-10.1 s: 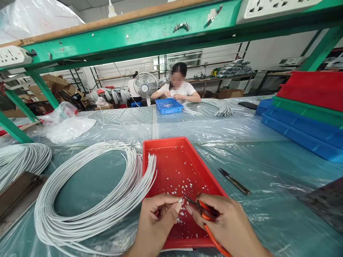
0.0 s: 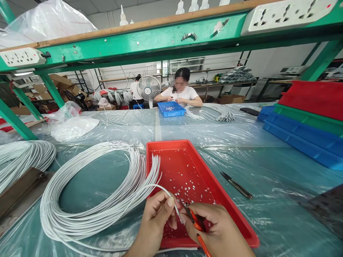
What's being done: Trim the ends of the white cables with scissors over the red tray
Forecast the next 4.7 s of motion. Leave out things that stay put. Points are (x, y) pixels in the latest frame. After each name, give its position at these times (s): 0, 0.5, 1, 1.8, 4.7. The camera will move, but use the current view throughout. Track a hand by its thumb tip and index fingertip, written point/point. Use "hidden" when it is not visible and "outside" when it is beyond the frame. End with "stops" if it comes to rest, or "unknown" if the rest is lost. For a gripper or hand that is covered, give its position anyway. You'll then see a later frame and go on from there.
orange-handled scissors: (197, 225) (194, 213) (196, 207) (206, 230) hidden
left hand: (176, 198)/(179, 211) (176, 199)/(181, 211) (173, 195)/(179, 203) (179, 196)/(184, 204) (174, 197)/(174, 211)
right hand: (185, 220)/(186, 232) (183, 220)/(188, 223) (180, 211)/(185, 214) (203, 220)/(191, 214) unknown

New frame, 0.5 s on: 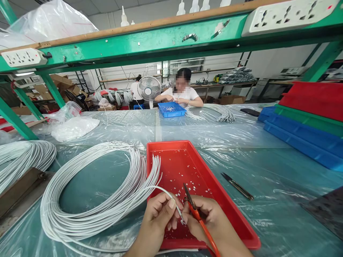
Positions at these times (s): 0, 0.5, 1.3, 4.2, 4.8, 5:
orange-handled scissors: (196, 213) (197, 208) (208, 231) hidden (199, 227) (198, 227)
white cable: (165, 191) (165, 192) (170, 194) (162, 196) (162, 207) (162, 207)
left hand: (177, 199)/(183, 212) (174, 196)/(180, 203) (180, 196)/(185, 205) (176, 198)/(175, 212) (177, 206)/(182, 214) (179, 206)/(184, 214)
right hand: (184, 221)/(189, 224) (181, 211)/(186, 215) (204, 221)/(192, 215) unknown

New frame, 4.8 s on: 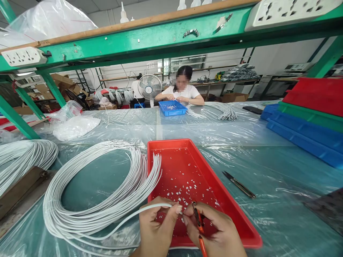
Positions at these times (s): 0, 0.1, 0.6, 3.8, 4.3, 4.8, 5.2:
orange-handled scissors: (199, 225) (198, 226) (203, 228) (213, 227) (208, 224) (201, 222) (202, 220)
white cable: (162, 205) (162, 206) (161, 194) (163, 193) (165, 204) (165, 205) (168, 204)
left hand: (177, 204)/(182, 212) (179, 205)/(184, 213) (174, 194)/(173, 207) (172, 195)/(180, 194) (174, 205)/(185, 201) (178, 207)/(190, 201) (179, 205)/(194, 207)
right hand: (187, 218)/(186, 219) (188, 217)/(186, 219) (194, 215)/(191, 219) (192, 219)/(197, 227) (191, 215)/(189, 212) (198, 220)/(196, 225) (195, 221)/(194, 225)

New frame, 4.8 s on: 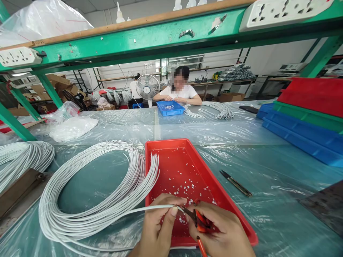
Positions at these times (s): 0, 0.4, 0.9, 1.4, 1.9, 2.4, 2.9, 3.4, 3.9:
orange-handled scissors: (198, 222) (199, 220) (203, 215) (200, 219) (196, 223) (210, 214) (202, 219) (195, 217) (203, 225)
white cable: (162, 206) (165, 205) (165, 199) (165, 204) (161, 221) (166, 191) (167, 197) (165, 203) (166, 192)
left hand: (175, 208)/(186, 202) (175, 206)/(190, 207) (173, 202)/(185, 199) (177, 207)/(186, 201) (178, 212)/(190, 209) (176, 196)/(180, 196) (178, 202)/(181, 198) (180, 207)/(186, 209) (180, 200)/(179, 198)
right hand: (195, 220)/(193, 226) (192, 221)/(191, 225) (187, 220)/(190, 223) (195, 224)/(196, 225) (194, 230)/(190, 230) (196, 203)/(206, 219) (191, 217)/(190, 219) (196, 216)/(199, 223) (198, 226)/(193, 227)

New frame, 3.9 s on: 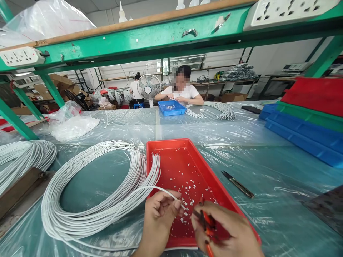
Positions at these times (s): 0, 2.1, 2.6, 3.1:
orange-handled scissors: (206, 226) hidden hidden (223, 216)
white cable: (167, 192) (174, 254) (174, 254) hidden
white cable: hidden hidden (153, 171) (171, 188)

